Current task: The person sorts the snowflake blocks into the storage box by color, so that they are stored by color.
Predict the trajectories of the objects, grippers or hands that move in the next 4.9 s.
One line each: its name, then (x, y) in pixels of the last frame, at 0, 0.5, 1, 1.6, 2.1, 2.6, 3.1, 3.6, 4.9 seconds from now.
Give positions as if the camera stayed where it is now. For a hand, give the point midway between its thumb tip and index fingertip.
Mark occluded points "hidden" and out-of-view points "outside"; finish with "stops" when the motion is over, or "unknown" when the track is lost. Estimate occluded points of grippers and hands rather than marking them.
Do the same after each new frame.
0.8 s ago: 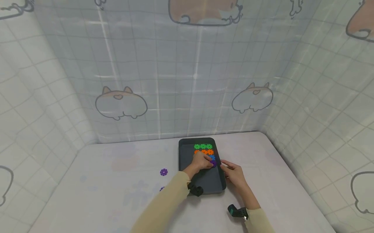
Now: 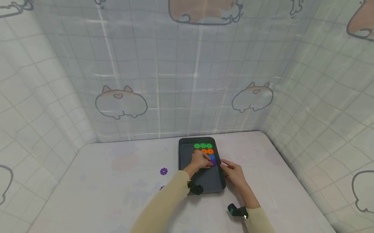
purple snowflake block: (164, 171) (164, 171) (164, 171) (164, 171) (164, 171) (164, 171) (164, 171) (163, 171) (179, 164)
left hand: (208, 164) (207, 165) (208, 166) (208, 166) (203, 164) (168, 164) (156, 172) (157, 173) (172, 164)

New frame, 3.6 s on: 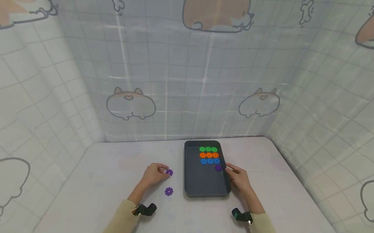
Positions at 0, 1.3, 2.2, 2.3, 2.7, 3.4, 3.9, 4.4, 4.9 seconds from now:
purple snowflake block: (169, 172) (186, 166) (203, 163) (204, 163) (210, 165) (213, 167) stops
left hand: (163, 174) (179, 166) (197, 162) (199, 163) (204, 164) (207, 167) (207, 167) stops

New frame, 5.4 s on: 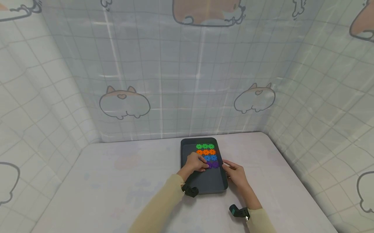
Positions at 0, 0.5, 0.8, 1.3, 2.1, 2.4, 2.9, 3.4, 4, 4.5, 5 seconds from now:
purple snowflake block: hidden hidden hidden hidden (165, 190) (165, 190) (165, 190) (165, 190) (173, 188) (177, 181) (187, 174)
left hand: (203, 166) (202, 167) (202, 167) (199, 163) (170, 175) (163, 181) (160, 187) (160, 192) (167, 189) (173, 181) (183, 173)

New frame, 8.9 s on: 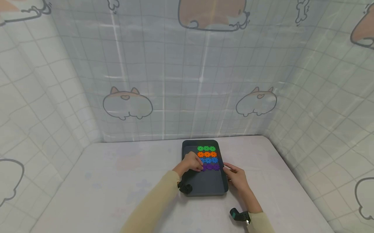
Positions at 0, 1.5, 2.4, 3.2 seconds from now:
left hand: (198, 169) (198, 169) (188, 164) (116, 163)
right hand: (220, 167) (220, 168) (219, 168) (231, 153)

